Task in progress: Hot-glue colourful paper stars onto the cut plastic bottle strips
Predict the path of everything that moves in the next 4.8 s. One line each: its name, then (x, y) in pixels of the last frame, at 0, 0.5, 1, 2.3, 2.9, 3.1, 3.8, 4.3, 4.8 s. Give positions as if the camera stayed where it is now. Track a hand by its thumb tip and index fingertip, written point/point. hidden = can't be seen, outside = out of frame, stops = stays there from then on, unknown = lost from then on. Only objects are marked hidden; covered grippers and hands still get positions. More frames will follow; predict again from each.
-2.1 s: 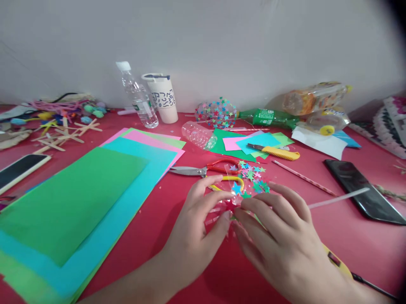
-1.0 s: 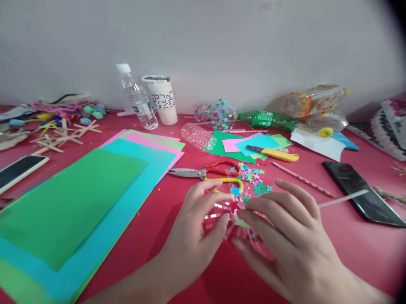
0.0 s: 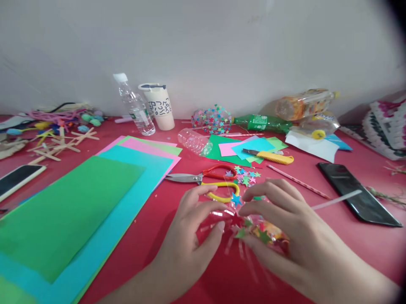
clear plastic bottle top cut into strips with paper stars: (236, 223) (251, 224) (254, 221) (239, 214) stops
left hand: (218, 220)/(229, 208) (216, 217)/(223, 195) (210, 204)/(215, 191) (189, 178)/(183, 171) (191, 180)/(189, 174) (192, 179)/(188, 174) (192, 181)/(189, 176) (188, 177)/(185, 172) (296, 231)/(292, 233)
right hand: (248, 224)/(246, 222) (270, 200)/(267, 193) (262, 201)/(264, 211) (262, 191)/(261, 185) (258, 199)/(253, 197) (260, 189)/(259, 186) (264, 191)/(263, 186) (264, 183)/(262, 178) (321, 206)/(312, 218)

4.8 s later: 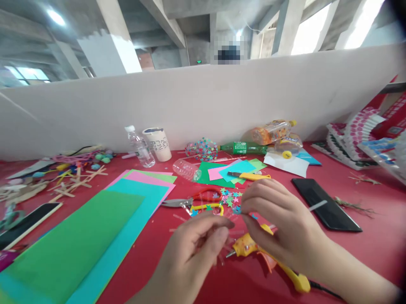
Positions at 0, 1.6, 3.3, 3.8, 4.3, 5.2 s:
yellow hot glue gun: (266, 249) hidden hidden hidden (288, 245) hidden
light blue paper star: (237, 210) (214, 220) (223, 228) (223, 229) (197, 201) (214, 242)
left hand: (226, 229)/(234, 233) (210, 224)/(210, 242) (216, 235)/(219, 256) (215, 240)/(223, 250) (192, 206)/(198, 218) (211, 241)/(210, 258)

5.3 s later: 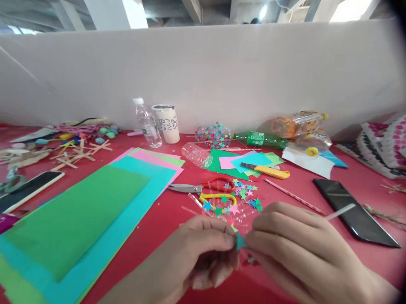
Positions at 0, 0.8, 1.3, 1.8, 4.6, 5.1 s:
clear plastic bottle top cut into strips with paper stars: (223, 215) (223, 215) (223, 215) (223, 225) hidden (227, 223)
light blue paper star: (240, 241) (256, 219) (254, 225) (249, 248) (250, 238) (248, 236)
left hand: (235, 239)/(235, 260) (204, 200)/(208, 194) (209, 201)/(212, 190) (224, 242)/(236, 230) unknown
right hand: (260, 239)/(247, 257) (257, 212)/(264, 219) (256, 220)/(264, 226) (264, 243)/(259, 246) (255, 238)/(253, 240) (256, 238)/(256, 242)

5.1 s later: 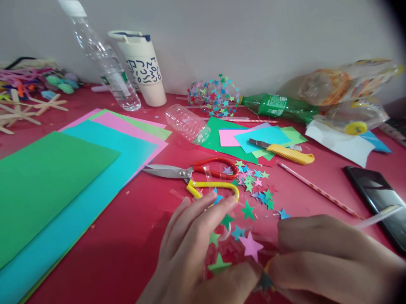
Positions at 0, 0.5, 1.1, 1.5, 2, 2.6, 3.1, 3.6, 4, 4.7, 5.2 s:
clear plastic bottle top cut into strips with paper stars: (225, 241) (224, 240) (215, 241) (208, 237) (210, 240) (209, 243) (209, 241) (210, 239) (212, 240) (212, 240) (212, 251)
light blue paper star: (265, 282) (259, 284) (243, 280) (231, 269) (226, 259) (224, 258) (228, 260) (229, 258) (235, 269) (234, 265) (239, 286)

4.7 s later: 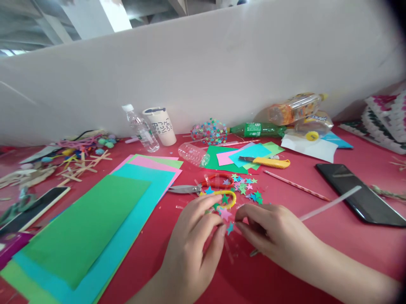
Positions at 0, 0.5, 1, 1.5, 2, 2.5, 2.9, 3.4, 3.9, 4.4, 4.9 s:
left hand: (217, 228)/(227, 224) (209, 213)/(218, 206) (213, 215)/(220, 208) (215, 221)/(225, 206) (215, 217)/(224, 202) (216, 214)/(222, 204) (217, 222)/(236, 209) (219, 220)/(231, 207) (220, 222)/(231, 209) (219, 224)/(230, 208) (214, 230)/(230, 206)
right hand: (244, 223)/(240, 227) (240, 235)/(230, 231) (246, 236)/(234, 232) (241, 228)/(230, 224) (240, 233)/(231, 225) (241, 234)/(231, 227) (243, 237)/(234, 234) (239, 232)/(232, 230) (241, 229)/(235, 235) (244, 229)/(239, 224) (242, 228)/(243, 230)

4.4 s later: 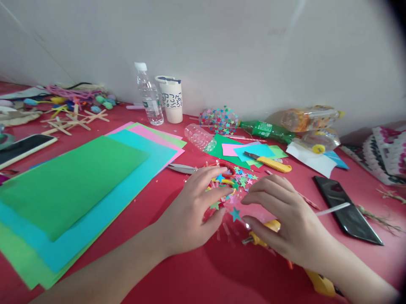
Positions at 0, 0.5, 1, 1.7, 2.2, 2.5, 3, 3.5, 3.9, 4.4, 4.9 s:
scissors with red and yellow handles: (201, 171) (201, 171) (201, 171) (201, 171) (201, 171) (201, 171) (201, 171) (198, 172) (194, 174) (194, 176) (196, 177)
left hand: (221, 207)/(236, 194) (215, 212)/(237, 192) (201, 180)/(217, 167) (200, 167)/(197, 171) (192, 161)/(193, 162) (195, 164)/(196, 164) (192, 160)/(200, 160) (199, 169)/(200, 166) (195, 167)/(196, 172) (198, 171)/(197, 171) (201, 175)/(205, 172)
right hand: (247, 216)/(243, 210) (245, 215)/(246, 216) (264, 194)/(252, 192) (296, 173)/(287, 172) (256, 183)/(252, 174) (257, 179)/(255, 172) (244, 174)/(242, 167) (246, 180)/(243, 176) (248, 178)/(247, 174) (251, 178)/(244, 177) (243, 178)/(240, 175)

